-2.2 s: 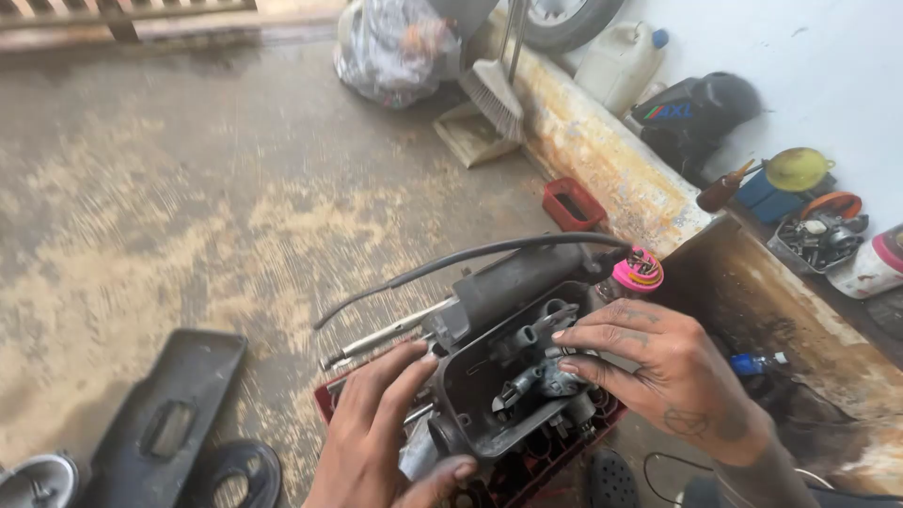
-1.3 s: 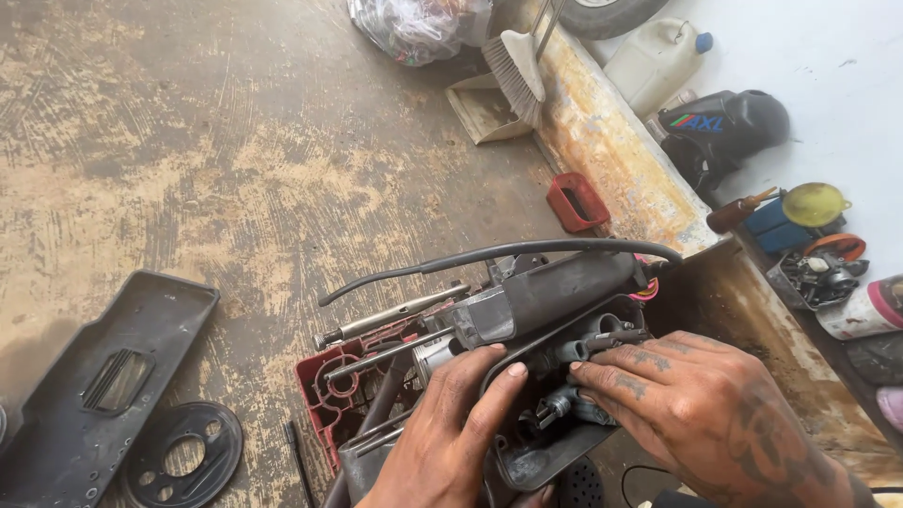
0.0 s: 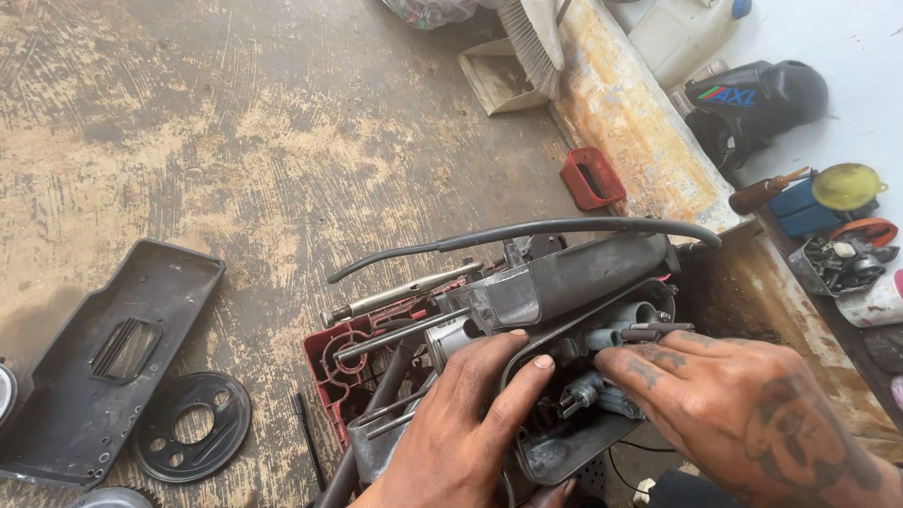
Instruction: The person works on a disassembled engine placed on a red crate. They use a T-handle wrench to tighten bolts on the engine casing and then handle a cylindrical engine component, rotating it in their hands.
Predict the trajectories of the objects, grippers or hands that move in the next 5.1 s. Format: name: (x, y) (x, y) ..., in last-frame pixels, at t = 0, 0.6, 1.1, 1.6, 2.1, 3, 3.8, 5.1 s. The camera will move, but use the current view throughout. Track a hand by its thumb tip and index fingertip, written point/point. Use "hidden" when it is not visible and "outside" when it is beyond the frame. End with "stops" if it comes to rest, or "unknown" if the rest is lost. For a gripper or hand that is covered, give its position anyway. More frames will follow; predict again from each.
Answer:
grey metal carburetor: (604, 375) (599, 370) (592, 371) (633, 368) stops
left hand: (574, 482)/(546, 366) (576, 476)/(543, 364) (564, 476)/(537, 363) (572, 491)/(544, 376) (533, 500)/(570, 434) outside outside (608, 470)/(604, 354)
right hand: (630, 382)/(607, 362) (641, 383)/(606, 357) (612, 435)/(590, 362) (684, 471)/(700, 385) (680, 491)/(724, 440) outside outside (840, 185)/(862, 161)

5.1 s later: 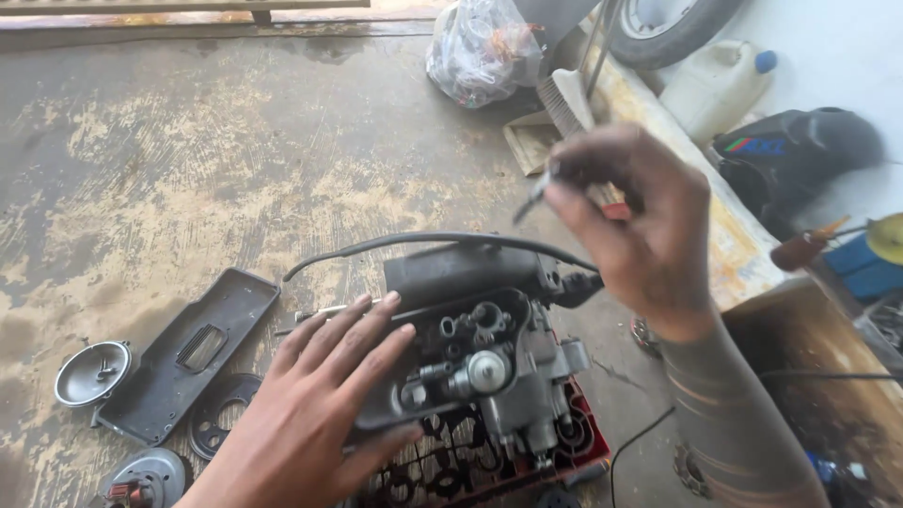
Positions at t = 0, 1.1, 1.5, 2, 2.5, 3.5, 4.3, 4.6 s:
long metal sleeve bolt: (533, 198) (505, 298) (502, 294) (517, 288) (536, 284) (563, 283) (541, 281) (523, 295)
left hand: (421, 436)/(415, 329) (420, 356)/(438, 331) (418, 355)/(438, 328) (412, 343)/(439, 324) (413, 346)/(439, 328) (411, 339)/(438, 329) (441, 388)/(441, 331) (431, 381)/(441, 333)
right hand: (550, 187)/(555, 168) (518, 313)/(504, 301) (526, 309)/(502, 301) (543, 305)/(539, 281) (546, 280)/(540, 261) (568, 286)/(566, 278) (572, 290)/(557, 275) (547, 311)/(539, 296)

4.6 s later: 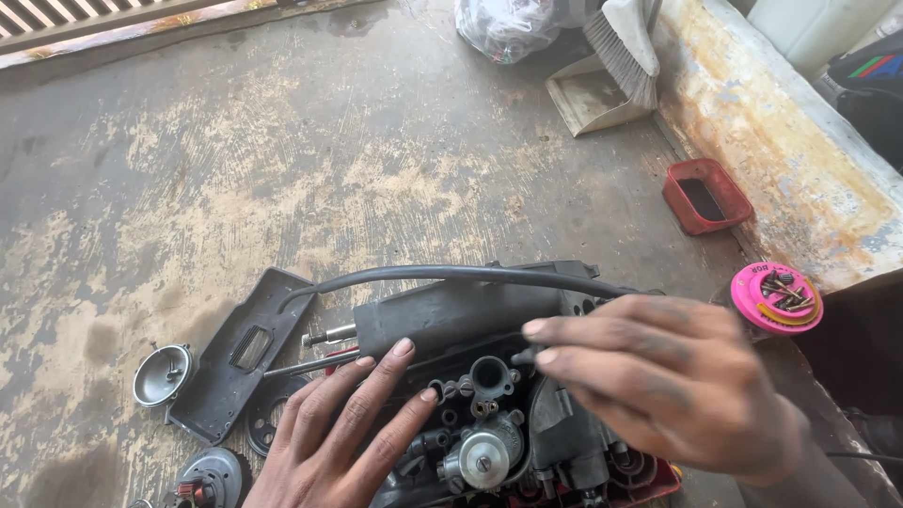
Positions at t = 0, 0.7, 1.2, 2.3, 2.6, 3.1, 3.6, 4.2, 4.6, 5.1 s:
left hand: (411, 464)/(429, 393) (391, 446)/(425, 392) (397, 450)/(425, 393) (351, 475)/(349, 382) outside/(346, 367) (336, 505)/(316, 379) (329, 479)/(316, 398) (284, 429)/(314, 432) (316, 469)/(305, 403) (325, 478)/(314, 397)
right hand: (560, 381)/(545, 362) (526, 371)/(501, 364) (548, 402)/(508, 357) (543, 402)/(506, 364) (550, 425)/(506, 353) (617, 410)/(612, 350) (571, 429)/(560, 384) (570, 384)/(551, 340) (576, 390)/(553, 351) (532, 430)/(491, 365)

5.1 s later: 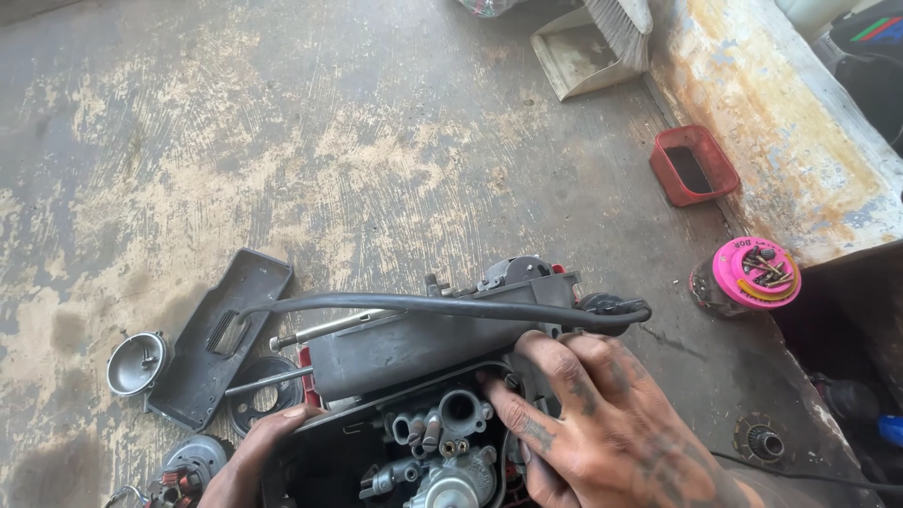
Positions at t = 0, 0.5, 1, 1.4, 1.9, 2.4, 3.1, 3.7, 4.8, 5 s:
left hand: (320, 492)/(303, 409) outside/(307, 400) outside/(308, 400) outside/(303, 400) outside/(295, 397) outside/(305, 394) outside outside outside outside
right hand: (532, 446)/(489, 383) (560, 406)/(493, 382) (577, 424)/(556, 398) (558, 438)/(541, 387) (563, 441)/(499, 391) (544, 414)/(499, 355) outside outside (425, 496)/(420, 497) outside/(416, 507)

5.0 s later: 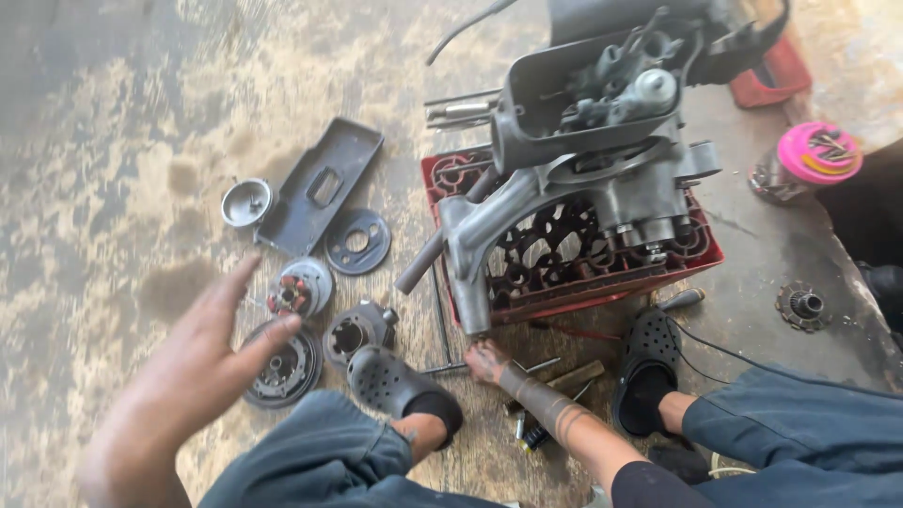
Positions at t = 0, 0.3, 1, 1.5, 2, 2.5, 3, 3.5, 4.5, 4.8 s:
black T-handle wrench: (443, 325) (433, 317) outside (668, 439) (713, 1) outside outside outside outside outside
left hand: (302, 325)/(262, 254) (310, 334)/(296, 285) (311, 329)/(310, 274) (524, 334)/(533, 239) (629, 127)/(615, 145) (517, 12)/(533, 33) (436, 78)/(448, 109) outside outside outside
right hand: (474, 366)/(470, 359) (461, 357)/(467, 362) (487, 375)/(486, 373) (847, 235)/(739, 255) outside outside outside outside outside outside

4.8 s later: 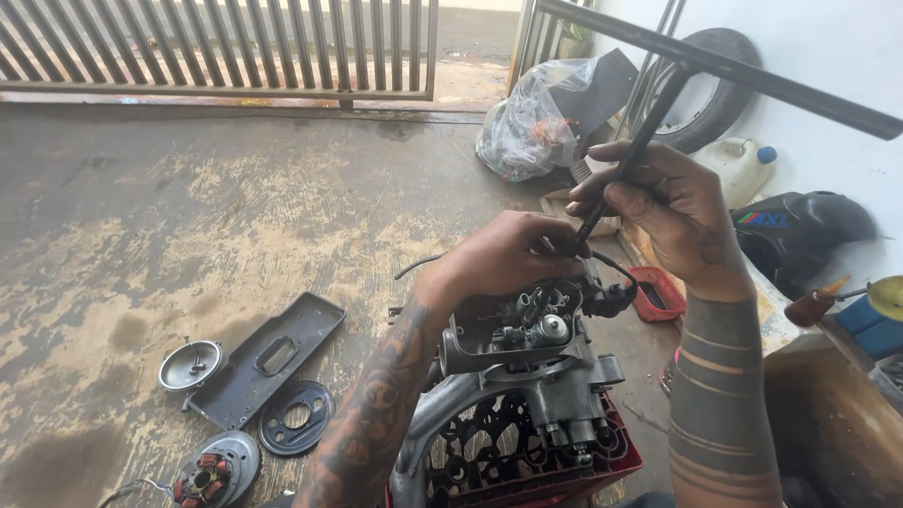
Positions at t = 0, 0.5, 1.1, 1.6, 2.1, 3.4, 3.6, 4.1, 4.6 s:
black T-handle wrench: (635, 148) (622, 164) (608, 168) (615, 165) (618, 167) (593, 180) (589, 176) (602, 175) (607, 182)
left hand: (582, 271)/(571, 266) (577, 270)/(552, 266) (565, 278)/(561, 266) (569, 279)/(573, 268) (579, 269)/(574, 260) (573, 268)/(573, 257) (575, 266)/(569, 260) (574, 276)/(573, 257) (576, 267)/(595, 211)
right hand: (610, 194)/(596, 158) (602, 197)/(584, 165) (590, 208)/(567, 165) (579, 215)/(586, 188) (589, 202)/(565, 153) (576, 204)/(580, 192) (558, 195)/(578, 177) (558, 202)/(574, 188) (601, 208)/(566, 185)

